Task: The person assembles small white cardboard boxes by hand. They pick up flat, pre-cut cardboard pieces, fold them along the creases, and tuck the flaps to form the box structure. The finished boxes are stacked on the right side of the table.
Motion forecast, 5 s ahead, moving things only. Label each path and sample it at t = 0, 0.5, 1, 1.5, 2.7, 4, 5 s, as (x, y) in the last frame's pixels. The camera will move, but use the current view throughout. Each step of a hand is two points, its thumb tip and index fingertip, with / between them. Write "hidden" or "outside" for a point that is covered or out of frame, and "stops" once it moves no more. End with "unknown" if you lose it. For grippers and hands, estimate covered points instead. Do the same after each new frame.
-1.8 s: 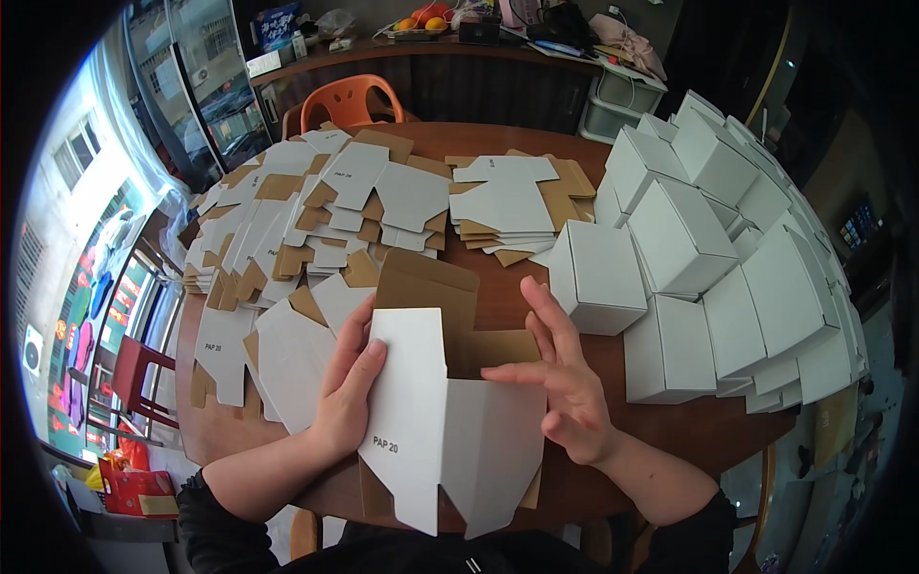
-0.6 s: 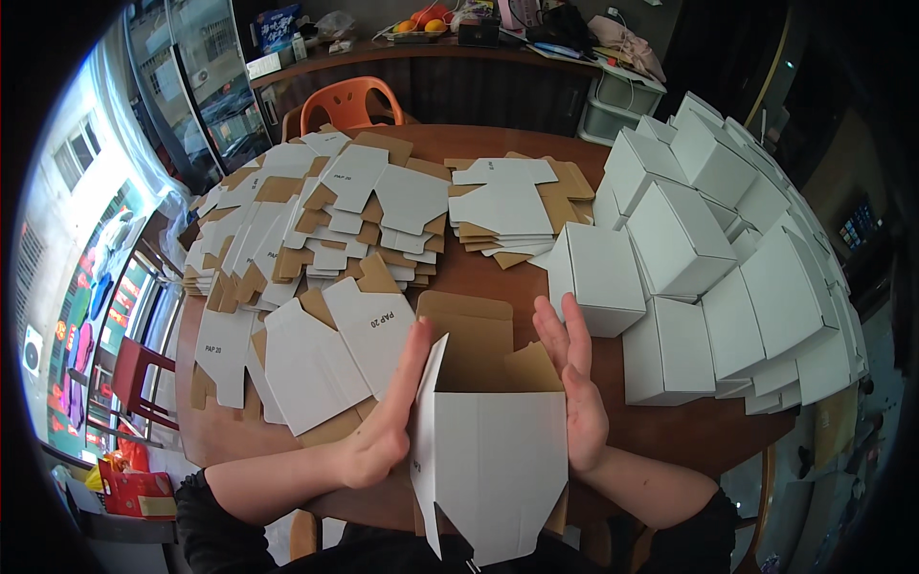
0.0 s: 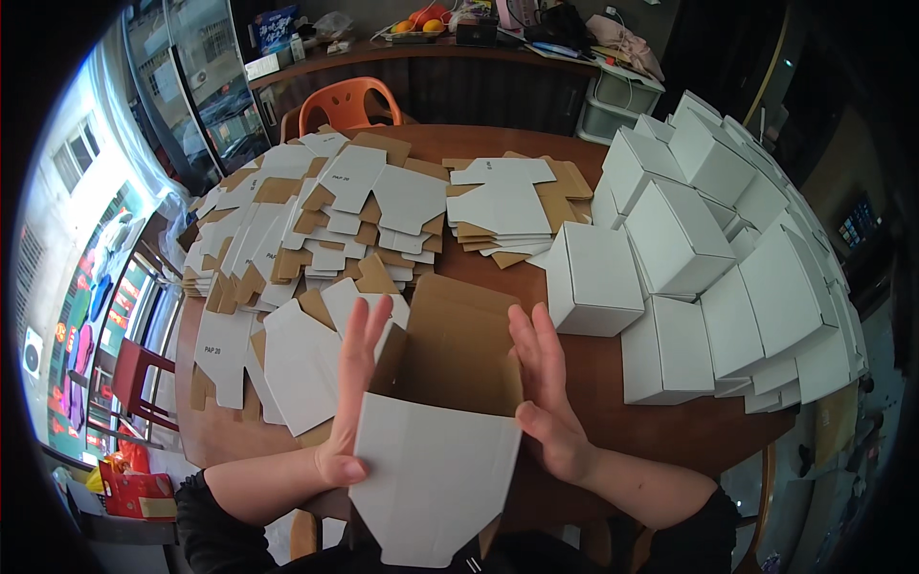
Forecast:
white cardboard box: (442, 423) (449, 409) (431, 395) (453, 366) (444, 353) (461, 360) (460, 381)
left hand: (366, 471)/(350, 295) (387, 467)/(337, 295) (368, 469)/(334, 294) (394, 426)/(428, 364) (392, 417)/(360, 298) (420, 441)/(409, 324) (403, 424)/(413, 322)
right hand: (518, 415)/(544, 303) (531, 456)/(517, 321) (511, 444)/(511, 318) (507, 430)/(549, 295) (501, 437)/(497, 326) (507, 426)/(530, 300) (513, 422)/(532, 301)

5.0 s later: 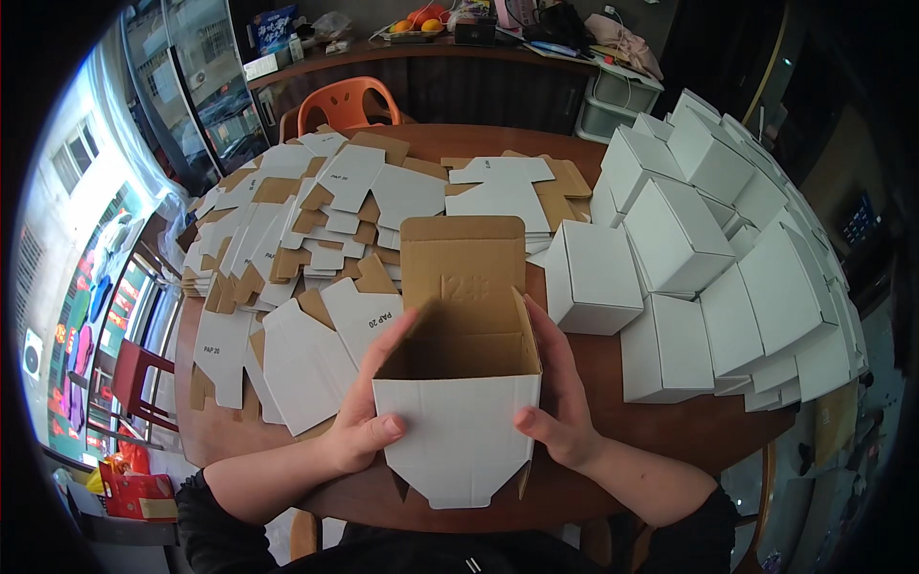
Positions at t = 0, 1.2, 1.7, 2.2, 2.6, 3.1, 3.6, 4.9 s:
white cardboard box: (458, 380) (457, 390) (455, 393) (457, 394) (456, 398) (460, 396) (459, 390) (455, 422)
left hand: (401, 424)/(410, 321) (404, 426)/(420, 347) (402, 429)/(418, 355) (402, 436)/(418, 356) (402, 445)/(414, 365) (405, 439)/(416, 342) (398, 431)/(418, 334) (385, 405)/(402, 345)
right hand: (512, 421)/(530, 299) (503, 439)/(505, 321) (503, 441)/(504, 348) (504, 443)/(503, 361) (502, 447)/(502, 371) (507, 443)/(503, 362) (511, 431)/(501, 333) (500, 423)/(501, 355)

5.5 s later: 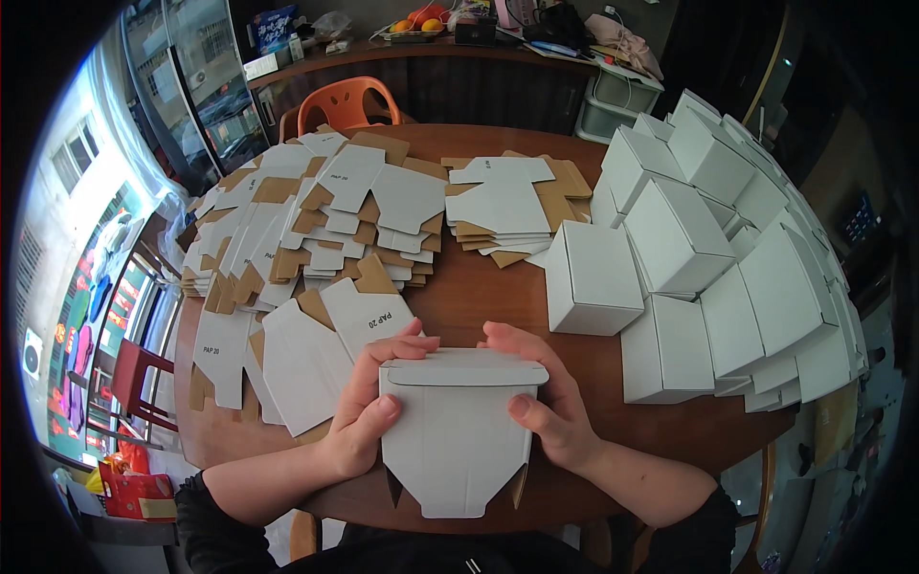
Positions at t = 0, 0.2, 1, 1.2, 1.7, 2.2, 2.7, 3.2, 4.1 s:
white cardboard box: (458, 423) (458, 425) (461, 421) (455, 421) (463, 424) (458, 428) (474, 430) (489, 424) (498, 423)
left hand: (395, 402)/(422, 350) (393, 411)/(421, 360) (388, 393)/(411, 357) (383, 383)/(409, 359) (403, 416)/(416, 391) (413, 425)/(416, 401) (445, 409)/(460, 363) (451, 373)/(463, 346) (477, 396)/(483, 336)
right hand: (506, 409)/(493, 352) (505, 416)/(489, 365) (516, 390)/(500, 330) (517, 399)/(502, 335) (529, 422)/(494, 372) (502, 423)/(498, 386) (530, 408)/(535, 367) (539, 370)/(524, 336) (554, 385)/(534, 344)

